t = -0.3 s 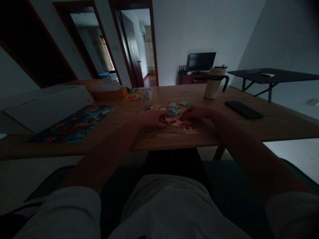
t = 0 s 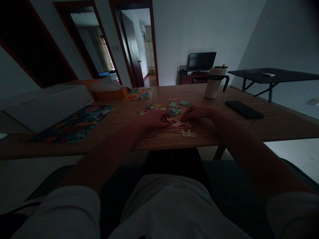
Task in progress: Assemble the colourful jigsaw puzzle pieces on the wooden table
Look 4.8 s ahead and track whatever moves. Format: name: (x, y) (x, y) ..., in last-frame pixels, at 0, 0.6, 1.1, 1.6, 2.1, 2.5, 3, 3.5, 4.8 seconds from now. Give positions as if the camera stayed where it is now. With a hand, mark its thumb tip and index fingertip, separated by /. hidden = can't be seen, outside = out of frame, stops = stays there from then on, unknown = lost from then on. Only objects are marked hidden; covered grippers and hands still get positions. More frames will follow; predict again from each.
left hand: (168, 125)/(169, 120) (167, 125)/(168, 121) (165, 122)/(170, 118) (171, 123)/(169, 121) (170, 120)/(171, 121) (169, 121)/(172, 121) (169, 120)/(171, 120) (171, 122)/(172, 122) (160, 113)/(160, 110)
right hand: (182, 120)/(181, 123) (182, 130)/(175, 122) (180, 127)/(177, 124) (176, 121)/(179, 121) (177, 123)/(177, 121) (180, 122)/(179, 121) (178, 120)/(179, 121) (178, 120)/(179, 120) (175, 112)/(177, 108)

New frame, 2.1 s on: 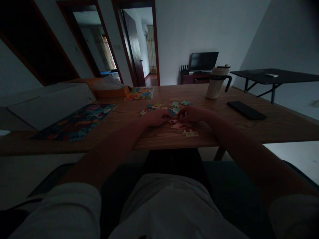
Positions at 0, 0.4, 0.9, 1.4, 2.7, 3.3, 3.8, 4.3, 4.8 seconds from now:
teal puzzle piece: hidden hidden hidden (171, 111) (171, 111) (172, 111) (181, 105) stops
yellow and pink puzzle piece: hidden hidden hidden hidden hidden hidden (168, 111) (169, 112) (178, 132)
left hand: (171, 120)/(172, 121) (170, 120)/(173, 121) (170, 120)/(171, 120) (172, 122)/(173, 122) (161, 112)/(161, 110) (168, 113)/(169, 106) (166, 113)/(168, 103) (168, 114)/(171, 103) (175, 138)/(178, 130)
right hand: (178, 122)/(178, 120) (181, 122)/(180, 121) (179, 120)/(180, 121) (179, 120)/(180, 120) (176, 112)/(178, 108) (173, 115)/(171, 113) (181, 108)/(180, 103) (182, 109)/(182, 104) (183, 109)/(182, 105)

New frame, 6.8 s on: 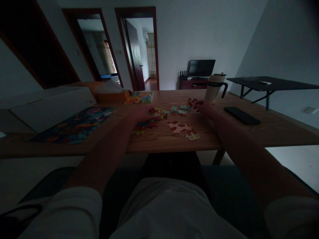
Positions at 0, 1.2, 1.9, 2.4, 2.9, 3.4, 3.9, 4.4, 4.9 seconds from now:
pink puzzle piece with dark red spots: (193, 104) (181, 119) (178, 121) stops
left hand: (158, 118)/(154, 114) (174, 132)/(175, 123) (174, 132)/(175, 123) (174, 132)/(177, 121) (177, 131)/(181, 123) (168, 132)/(169, 123) (173, 131)/(173, 124) (150, 117)/(149, 118) (159, 114)/(159, 111)
right hand: (194, 106)/(193, 107) (186, 119)/(180, 114) (177, 118)/(176, 119) (176, 119)/(176, 119) (182, 121)/(181, 120) (189, 113)/(188, 115) (183, 115)/(185, 111) (184, 115)/(186, 112) (184, 115)/(186, 115)

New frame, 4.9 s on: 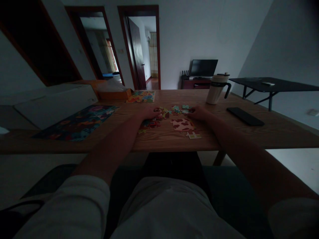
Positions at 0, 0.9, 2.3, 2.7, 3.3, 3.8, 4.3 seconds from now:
lime green and pink puzzle piece: hidden hidden (166, 115) (174, 132) (170, 125) stops
left hand: (161, 113)/(160, 110) (152, 108)/(154, 102) (166, 115)/(163, 118) (176, 129)/(171, 131) (169, 131)/(169, 124) (170, 133)/(173, 129) (170, 132)/(174, 131)

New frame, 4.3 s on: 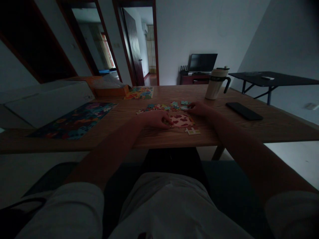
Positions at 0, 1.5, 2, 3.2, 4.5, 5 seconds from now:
pink and red puzzle piece: hidden (157, 107) (158, 107) (166, 112) (171, 120) (168, 121)
left hand: (169, 129)/(173, 127) (158, 113)/(157, 104) (160, 107)/(159, 102) (171, 118)/(170, 115) (172, 124)/(174, 123) (164, 112)/(164, 109)

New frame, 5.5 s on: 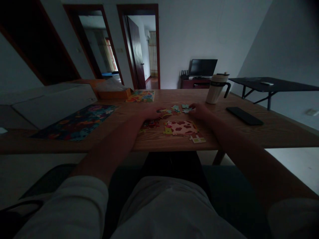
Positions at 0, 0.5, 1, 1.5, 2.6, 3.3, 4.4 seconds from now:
light green patterned puzzle piece: hidden (166, 111) (166, 106) (166, 111) (172, 121) stops
left hand: (166, 114)/(166, 109) (163, 112)/(162, 113) (164, 108)/(167, 103) (164, 112)/(166, 109) (169, 122)/(171, 120) (163, 118)/(165, 116) (148, 113)/(153, 109)
right hand: (189, 113)/(188, 109) (186, 114)/(184, 110) (185, 115)/(183, 112) (177, 126)/(176, 125) (180, 121)/(182, 123) (186, 113)/(185, 110) (187, 113)/(186, 111)

